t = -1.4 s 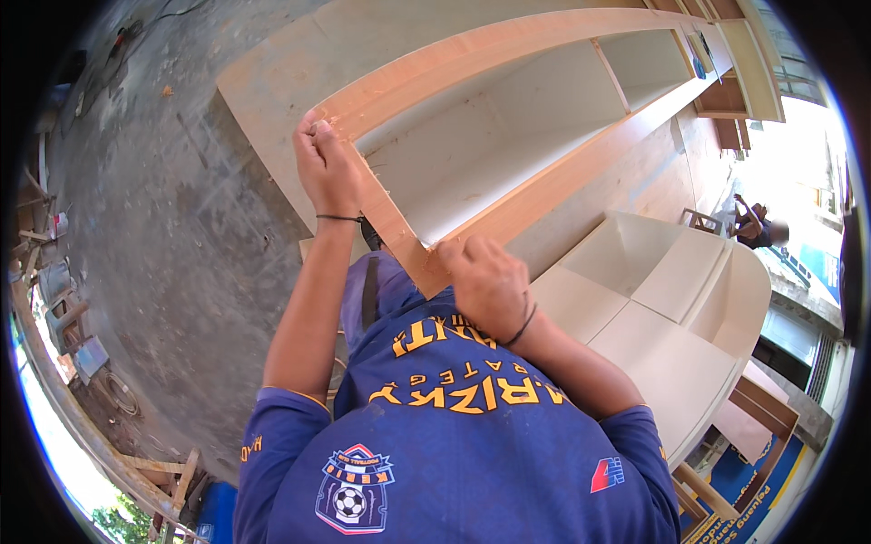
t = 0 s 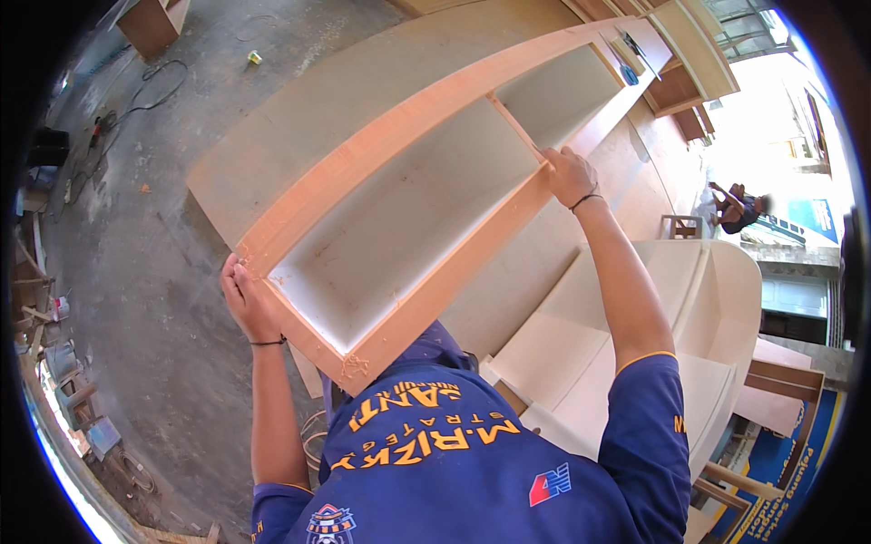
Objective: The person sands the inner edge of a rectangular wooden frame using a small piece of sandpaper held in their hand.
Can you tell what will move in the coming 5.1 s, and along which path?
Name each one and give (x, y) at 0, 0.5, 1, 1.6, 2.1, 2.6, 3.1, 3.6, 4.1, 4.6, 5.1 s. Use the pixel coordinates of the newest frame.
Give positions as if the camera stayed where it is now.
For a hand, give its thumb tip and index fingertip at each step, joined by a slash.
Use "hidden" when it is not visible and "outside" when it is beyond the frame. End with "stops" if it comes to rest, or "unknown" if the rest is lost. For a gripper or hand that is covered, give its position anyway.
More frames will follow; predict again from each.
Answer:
small thin gray sanding piece: (540, 152) (464, 229) (363, 334) (371, 327) hidden hidden hidden hidden (475, 209) (461, 226) (446, 245)
right hand: (553, 169)/(542, 156) (460, 267)/(449, 251) (415, 323)/(402, 312) (416, 319)/(400, 307) (423, 313)/(417, 305) (452, 271)/(448, 267) (505, 219)/(501, 201) (514, 202)/(513, 189) (475, 245)/(467, 231) (460, 276)/(448, 254) (465, 255)/(457, 244)

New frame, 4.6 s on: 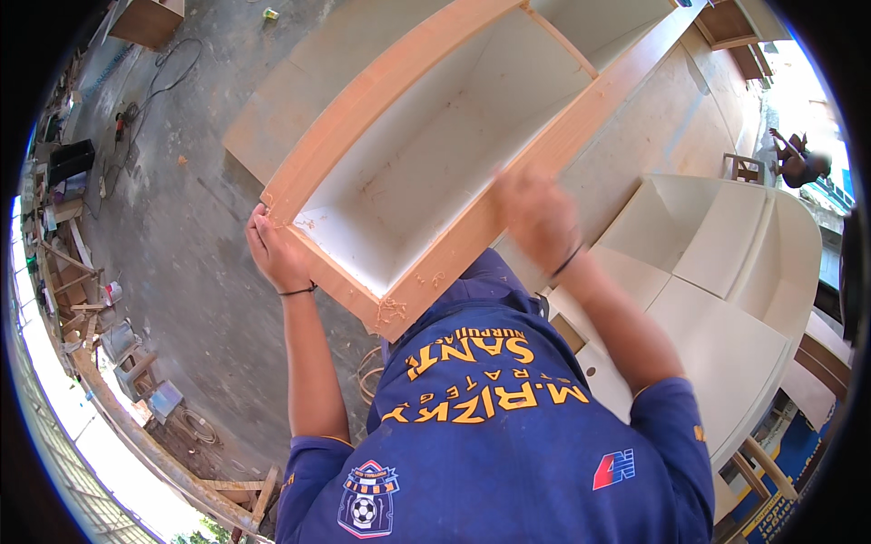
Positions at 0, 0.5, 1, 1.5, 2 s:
small thin gray sanding piece: (508, 150) (491, 171) (474, 194) (423, 248) (378, 295)
right hand: (509, 205)/(493, 180) (514, 182)/(505, 170) (490, 215)/(476, 195) (479, 238)/(459, 215) (434, 283)/(412, 264)

